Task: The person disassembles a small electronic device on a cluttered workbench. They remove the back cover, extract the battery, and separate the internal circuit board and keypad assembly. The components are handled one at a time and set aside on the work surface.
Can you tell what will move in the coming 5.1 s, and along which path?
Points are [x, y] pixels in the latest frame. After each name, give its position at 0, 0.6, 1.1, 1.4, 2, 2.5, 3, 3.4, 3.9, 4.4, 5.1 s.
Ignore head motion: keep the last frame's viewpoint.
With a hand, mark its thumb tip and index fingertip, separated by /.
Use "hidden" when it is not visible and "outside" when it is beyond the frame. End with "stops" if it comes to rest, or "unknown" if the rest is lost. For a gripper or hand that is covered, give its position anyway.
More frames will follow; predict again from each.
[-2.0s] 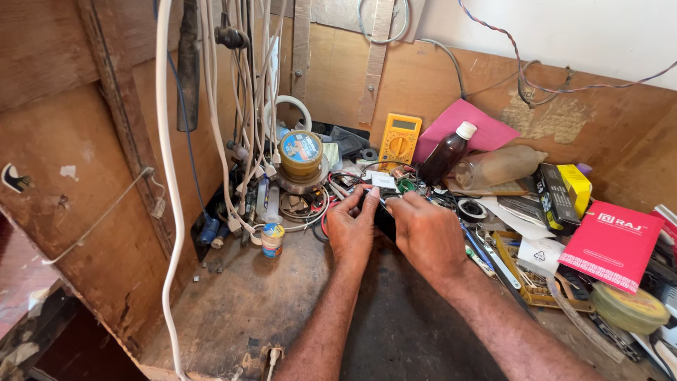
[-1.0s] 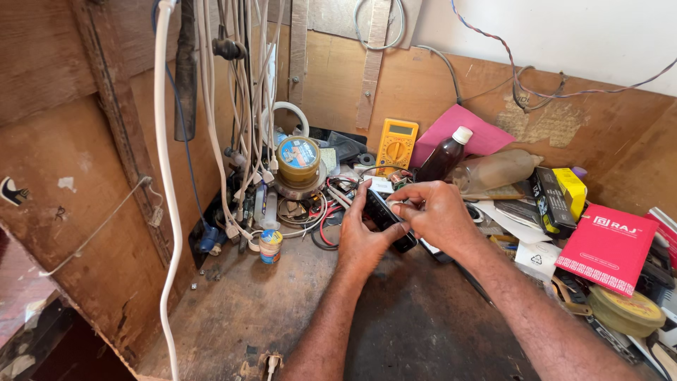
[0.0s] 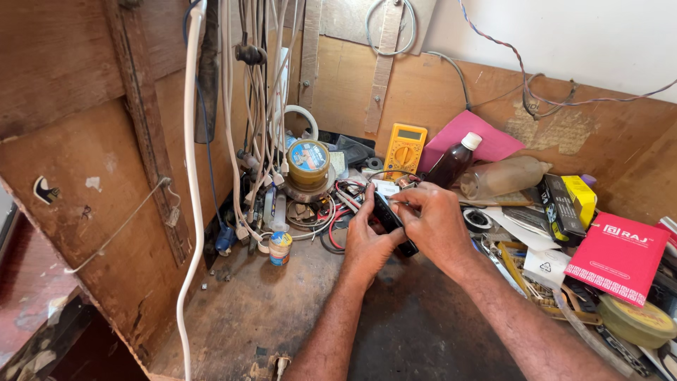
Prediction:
light blue phone body: [392, 219] [394, 220] [394, 220] [397, 219] [380, 203] [383, 208] [383, 214] [374, 209] [376, 210] stops
black phone front cover with keypad: [389, 223] [391, 223] [391, 224] [392, 223] [376, 209] [374, 211] [371, 213] [369, 214] [372, 215] stops
thin metal pry tool with teal band: [396, 202] [397, 201] [395, 200] [406, 190] [435, 221] [430, 269] [428, 242] [412, 223] [413, 228] [412, 230] [415, 238]
left hand: [411, 231]/[372, 187] [416, 232]/[377, 183] [414, 231]/[371, 186] [411, 235]/[373, 186] [389, 208]/[369, 187] [400, 223]/[361, 186] [388, 204]/[377, 190] [377, 200]/[370, 187] [383, 201]/[372, 189] [386, 204]/[366, 185] [395, 213]/[357, 180]
right hand: [397, 208]/[397, 198] [394, 202]/[395, 199] [394, 201]/[395, 194] [406, 193]/[405, 189] [426, 223]/[430, 213] [422, 221]/[412, 224] [401, 239]/[415, 209] [414, 232]/[414, 215] [412, 231]/[412, 222] [412, 234]/[416, 224] [412, 241]/[415, 235]

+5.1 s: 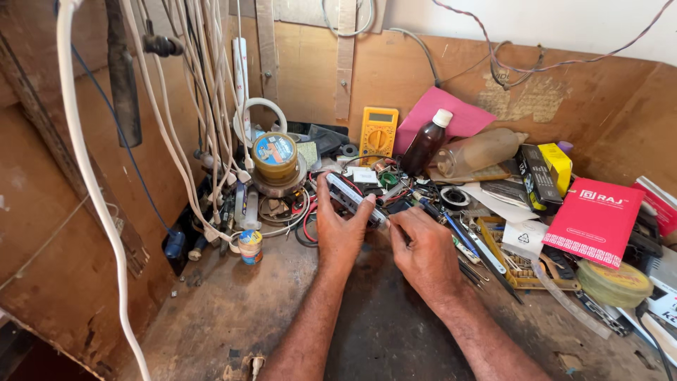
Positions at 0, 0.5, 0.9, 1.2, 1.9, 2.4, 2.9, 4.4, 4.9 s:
left hand: [373, 198]/[333, 169] [371, 202]/[326, 167] [367, 197]/[334, 164] [368, 198]/[337, 163] [372, 197]/[338, 167] [375, 197]/[348, 164] [369, 192]/[356, 172] [341, 187]/[327, 169] [345, 187]/[331, 169]
right hand: [391, 225]/[393, 219] [393, 217]/[393, 217] [389, 224]/[389, 215] [387, 227]/[387, 217] [386, 227]/[384, 212] [389, 221]/[388, 213] [385, 213]/[385, 203] [385, 217]/[388, 203] [387, 230]/[385, 209]

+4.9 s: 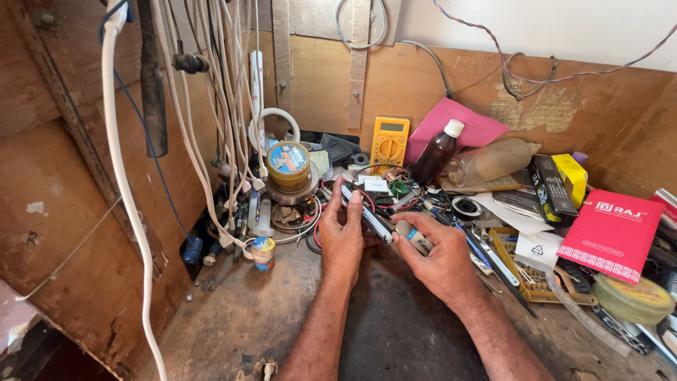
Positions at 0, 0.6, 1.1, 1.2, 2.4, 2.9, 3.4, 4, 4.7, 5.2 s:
light blue phone body: [366, 214] [369, 212] [376, 214] [379, 213] [381, 207] [382, 207] [383, 210] [380, 207] [382, 211] [385, 213]
thin metal pry tool with teal band: [415, 237] [412, 237] [420, 227] [416, 217] [399, 215] [398, 211] [398, 207] hidden hidden [393, 198]
left hand: [357, 195]/[342, 177] [391, 222]/[342, 180] [396, 228]/[351, 177] [399, 231]/[356, 174] [402, 223]/[363, 169] [403, 227]/[369, 171] [405, 230]/[370, 168] [399, 230]/[367, 176] [401, 235]/[370, 177] [402, 235]/[369, 177]
right hand: [398, 239]/[396, 217] [398, 237]/[401, 219] [406, 228]/[409, 224] [410, 214]/[405, 209] [399, 217]/[400, 206] [398, 219]/[395, 208] [397, 207]/[400, 209] [392, 215]/[389, 201] [394, 200]/[393, 192] [391, 198]/[393, 201]

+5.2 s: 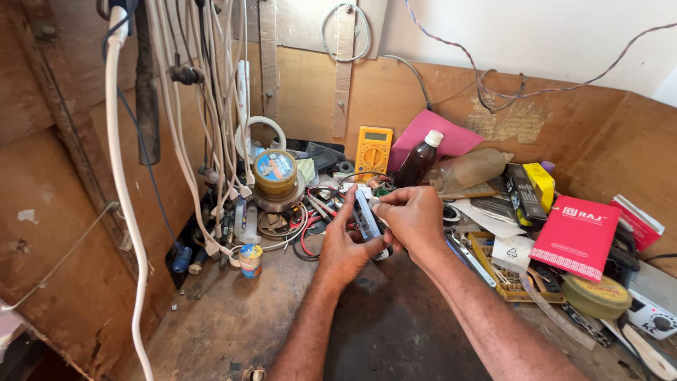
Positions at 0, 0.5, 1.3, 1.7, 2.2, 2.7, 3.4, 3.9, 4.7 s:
light blue phone body: [369, 219] [368, 217] [356, 219] [360, 224] [365, 226] [367, 227] [369, 229] [372, 231] [366, 228]
black phone front cover with keypad: [363, 223] [362, 221] [365, 216] [372, 219] [384, 214] [385, 207] [394, 203] [402, 192] hidden
thin metal pry tool with teal band: [377, 204] [386, 219] [404, 245] [410, 246] [423, 237] [427, 229] [436, 220] [444, 196] [463, 225]
left hand: [386, 240]/[354, 184] [387, 242]/[354, 184] [367, 226]/[341, 184] [367, 227]/[345, 188] [365, 229]/[349, 190] [367, 230]/[352, 191] [371, 233]/[357, 193] [373, 233]/[362, 196] [359, 222]/[361, 195]
right hand: [375, 204]/[376, 207] [376, 203]/[378, 197] [370, 249]/[382, 234] [377, 242]/[384, 224] [393, 230]/[397, 220] [403, 219]/[409, 211] [415, 209]/[418, 204] [424, 191]/[428, 192] [439, 211]/[444, 208]

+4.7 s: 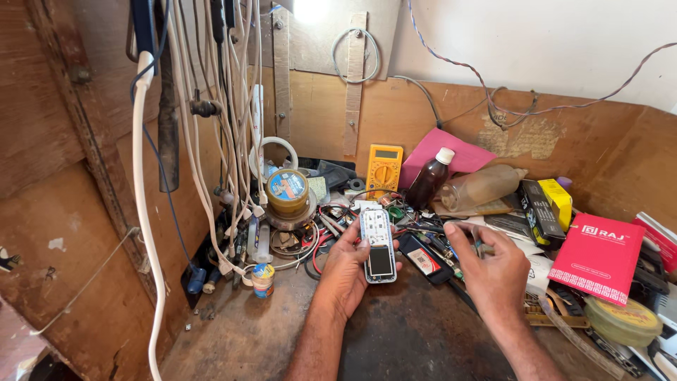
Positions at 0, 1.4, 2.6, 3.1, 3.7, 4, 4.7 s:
light blue phone body: [378, 246] [387, 250] [389, 255] [388, 257] [392, 254] [397, 248] [398, 246]
thin metal pry tool with teal band: [477, 243] [427, 227] [425, 232] [437, 232] [441, 247] [444, 246] [445, 253]
left hand: [371, 239]/[372, 212] [393, 249]/[392, 219] [395, 247]/[395, 220] [392, 245]/[396, 229] [396, 251]/[392, 222] [399, 253]/[398, 227] [401, 254]/[402, 233]
right hand: [452, 229]/[457, 226] [397, 226]/[398, 211] [401, 231]/[398, 212] [412, 227]/[413, 208] [410, 232]/[409, 225] [416, 240]/[417, 228] [411, 247]/[415, 232]

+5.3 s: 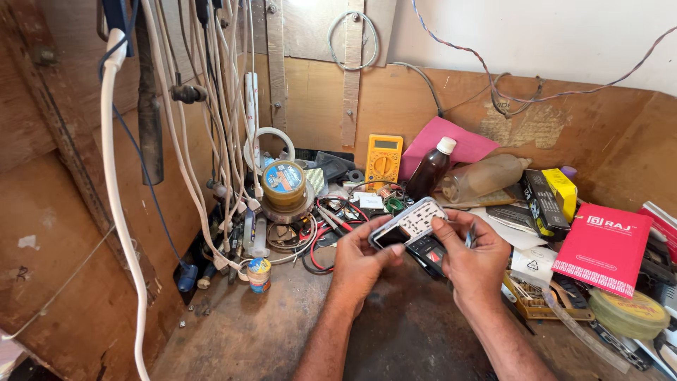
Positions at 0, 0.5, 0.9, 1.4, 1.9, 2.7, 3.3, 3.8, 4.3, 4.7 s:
light blue phone body: [408, 224] [393, 223] [381, 224] [382, 226] [370, 225] [359, 231] [358, 233] [357, 235] [362, 231] [369, 238]
thin metal pry tool with teal band: [470, 237] [452, 245] [436, 257] [433, 255] [412, 267] hidden hidden hidden hidden [406, 250]
left hand: [401, 248]/[394, 219] [366, 218]/[368, 213] [377, 228]/[377, 222] [372, 224]/[377, 216] [362, 216]/[375, 210] [341, 220]/[367, 207] [342, 222]/[368, 208] [340, 225]/[367, 210] [344, 218]/[364, 215] [374, 223]/[369, 213]
right hand: [437, 221]/[443, 215] [427, 229]/[429, 228] [417, 232]/[416, 244] [413, 237]/[415, 248] [375, 262]/[388, 250] [424, 232]/[408, 237] [403, 237]/[405, 247] [402, 238]/[405, 254] [401, 237]/[400, 251] [389, 246]/[386, 255]

